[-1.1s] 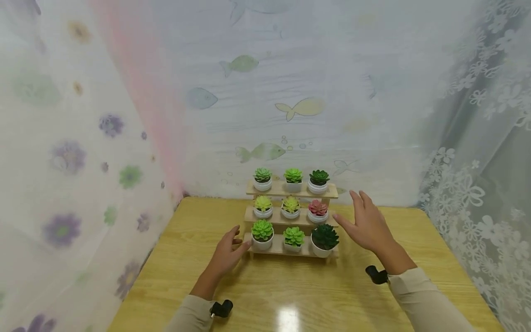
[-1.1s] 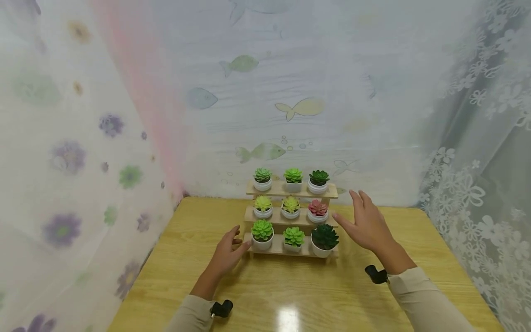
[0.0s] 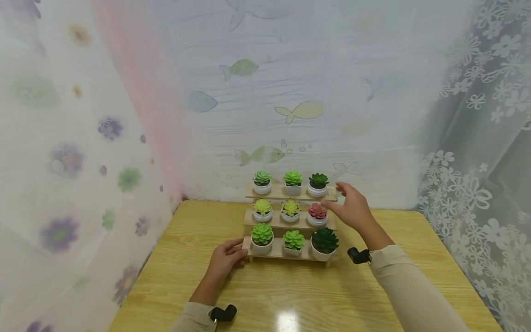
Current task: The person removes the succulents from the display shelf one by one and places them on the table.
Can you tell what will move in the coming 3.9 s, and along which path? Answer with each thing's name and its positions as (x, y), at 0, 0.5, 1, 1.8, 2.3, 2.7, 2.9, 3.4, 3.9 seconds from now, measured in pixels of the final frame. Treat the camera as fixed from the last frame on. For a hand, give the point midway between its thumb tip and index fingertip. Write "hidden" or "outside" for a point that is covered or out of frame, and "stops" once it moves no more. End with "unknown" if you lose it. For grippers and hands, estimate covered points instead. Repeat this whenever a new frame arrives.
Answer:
small dark green succulent in round white pot: (318, 185) (318, 185) (318, 185) (318, 185) (319, 186) (318, 189) (316, 193) (309, 201) (301, 217)
right hand: (326, 191) (321, 187) (317, 185) (316, 188) (319, 188) (318, 191) (317, 195) (307, 204) (300, 218)

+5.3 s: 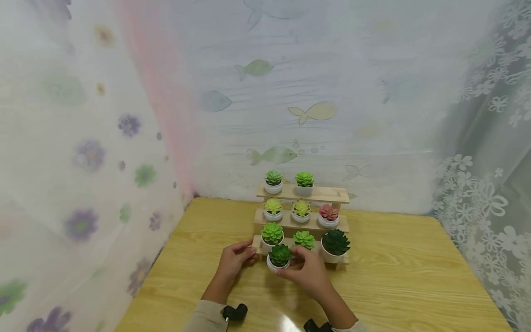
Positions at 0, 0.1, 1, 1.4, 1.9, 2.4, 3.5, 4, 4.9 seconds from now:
small dark green succulent in round white pot: (280, 257) (277, 260) (267, 270) (264, 272) (261, 272) (260, 271) (256, 267) stops
right hand: (278, 260) (276, 262) (265, 275) (262, 277) (260, 277) (259, 276) (257, 271) (257, 270) (265, 267)

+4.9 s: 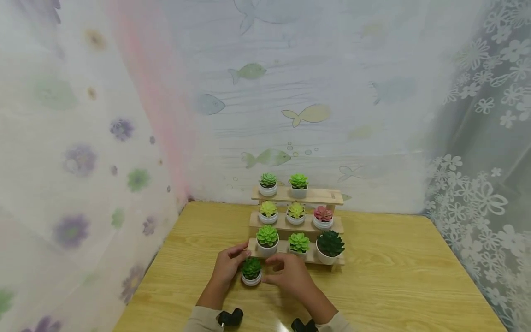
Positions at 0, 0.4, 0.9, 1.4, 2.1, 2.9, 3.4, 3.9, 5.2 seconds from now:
right hand: (261, 270) (264, 257) (277, 228) (285, 207) (295, 190) (296, 182) (298, 181) (296, 176) (287, 189)

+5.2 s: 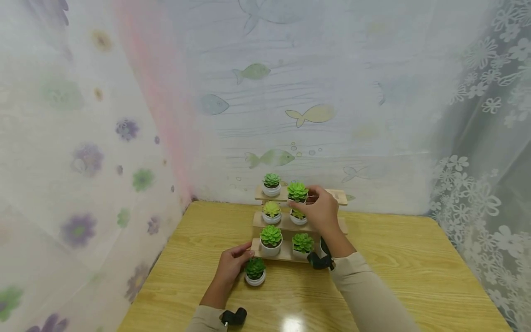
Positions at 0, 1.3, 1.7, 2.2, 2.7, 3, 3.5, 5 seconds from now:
bright green succulent in square white pot: (297, 195) (291, 233) (288, 247) (285, 257) (281, 267) (279, 270) stops
right hand: (294, 195) (287, 234) (285, 247) (282, 258) (280, 269) (278, 272) stops

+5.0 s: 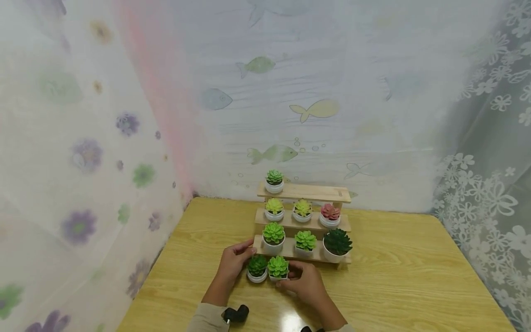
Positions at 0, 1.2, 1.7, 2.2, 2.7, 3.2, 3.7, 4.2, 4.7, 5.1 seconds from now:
right hand: (278, 273) (280, 271) (281, 270) (282, 259) (282, 240) (282, 220) (280, 210) (280, 197) (276, 182) (274, 178)

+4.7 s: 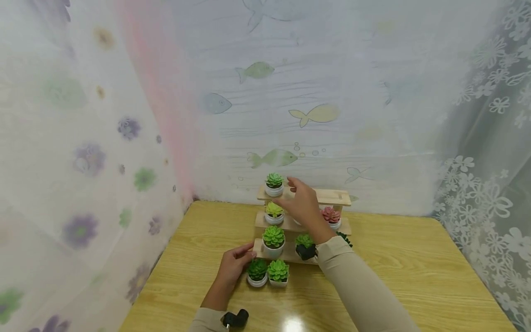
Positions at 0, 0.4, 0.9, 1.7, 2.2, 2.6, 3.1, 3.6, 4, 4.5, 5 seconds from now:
pale green succulent in round white pot: (275, 184) (275, 184) (275, 183) (274, 183) (278, 183) (281, 184) (286, 190) (288, 200) (291, 212) (294, 226) (296, 243)
right hand: (277, 188) (275, 183) (275, 182) (272, 189) (276, 186) (278, 189) (282, 193) (284, 205) (287, 219) (292, 232) (292, 247)

